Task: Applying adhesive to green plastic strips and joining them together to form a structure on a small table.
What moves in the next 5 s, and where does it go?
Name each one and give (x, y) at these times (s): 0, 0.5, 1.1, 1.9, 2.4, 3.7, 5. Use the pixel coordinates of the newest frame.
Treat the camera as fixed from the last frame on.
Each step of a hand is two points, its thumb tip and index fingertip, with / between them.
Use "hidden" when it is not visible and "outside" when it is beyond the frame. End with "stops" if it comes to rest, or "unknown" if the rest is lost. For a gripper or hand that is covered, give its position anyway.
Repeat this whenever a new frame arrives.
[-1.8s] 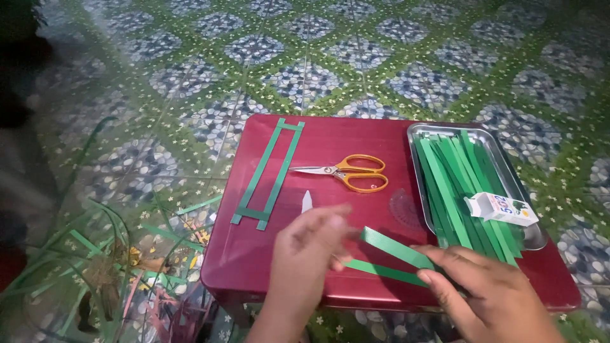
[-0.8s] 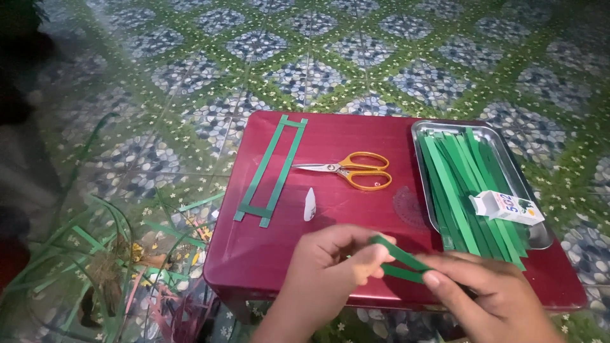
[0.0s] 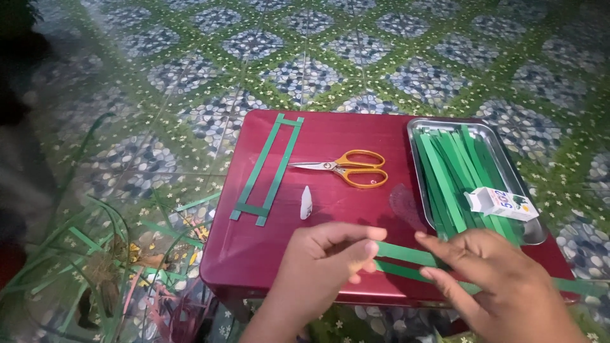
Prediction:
green plastic strip: (424, 259) (431, 229) (429, 221) (435, 212) (438, 225) (382, 263) (380, 248)
left hand: (374, 241)/(386, 233) (295, 205)/(300, 200) (284, 201)/(289, 196) (272, 197)/(281, 188) (282, 205)/(283, 184) (302, 238)/(306, 240) (307, 243)/(297, 233)
right hand: (432, 278)/(420, 228) (548, 261)/(526, 229) (550, 256)/(541, 226) (560, 255)/(569, 235) (569, 261)/(569, 254) (438, 293)/(418, 253) (421, 272)/(413, 244)

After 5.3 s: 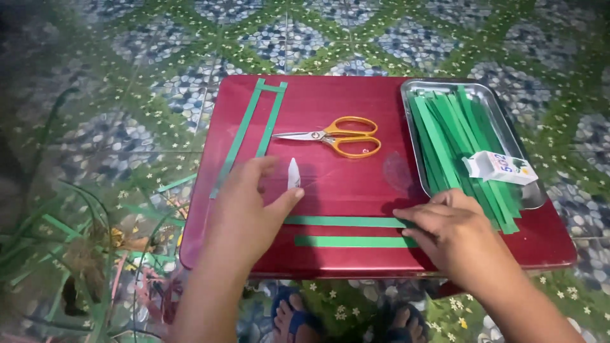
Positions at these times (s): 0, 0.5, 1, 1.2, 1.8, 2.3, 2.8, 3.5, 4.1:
green plastic strip: (376, 222) (384, 218) (387, 211) stops
small white glue bottle: (294, 180) (292, 178) (294, 173) (296, 170) (382, 248) (379, 248) (389, 248) (376, 234) (358, 232)
pointed white glue cap: (293, 165) (291, 163) (292, 165) (294, 161) (379, 219) (365, 205) (333, 188) hidden hidden
left hand: (299, 190)/(277, 162) (310, 178)/(289, 153) (298, 179)/(296, 174) (303, 177)/(296, 168) (386, 226)/(398, 206) (377, 212)/(386, 207) (346, 195)/(352, 188) (273, 233)/(255, 248) (270, 232)/(262, 238)
right hand: (404, 239)/(397, 214) (418, 234)/(411, 202) (438, 226)/(432, 200) (450, 207)/(447, 182) (380, 259)/(364, 249) (373, 262)/(368, 264) (383, 264)/(378, 247) (368, 248)/(368, 231) (355, 241)/(352, 229)

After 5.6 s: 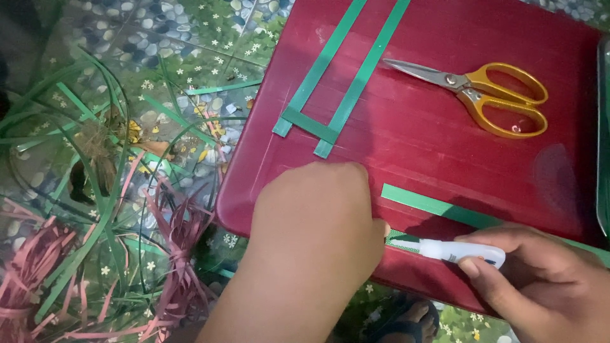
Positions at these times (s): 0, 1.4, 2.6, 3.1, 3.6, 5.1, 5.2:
small white glue bottle: (463, 252) (475, 250) (492, 256) (544, 244) (566, 303) (588, 297) (596, 302)
left hand: (368, 217)/(352, 215) (362, 218)/(352, 218) (366, 218)/(354, 209) (381, 155)/(414, 156) outside outside outside
right hand: (464, 260)/(462, 246) (476, 256)/(473, 244) (490, 257)/(484, 252) (552, 255)/(544, 244) (583, 315)/(547, 305) (608, 316)/(578, 285) outside/(589, 289)

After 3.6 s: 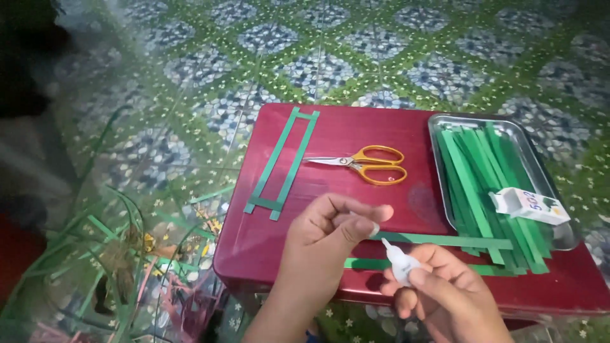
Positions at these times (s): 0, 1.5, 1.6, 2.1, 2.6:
small white glue bottle: (404, 267) (407, 258) (407, 259) (405, 258) (317, 195)
pointed white glue cap: (374, 229) (393, 247) (394, 247) (379, 229) (315, 180)
left hand: (373, 218)/(370, 213) (396, 235)/(388, 231) (395, 235)/(387, 231) (409, 246)/(403, 235) (323, 193)/(317, 202)
right hand: (411, 270)/(399, 272) (414, 264)/(404, 254) (416, 264)/(406, 254) (407, 262)/(397, 250) (441, 250)/(438, 227)

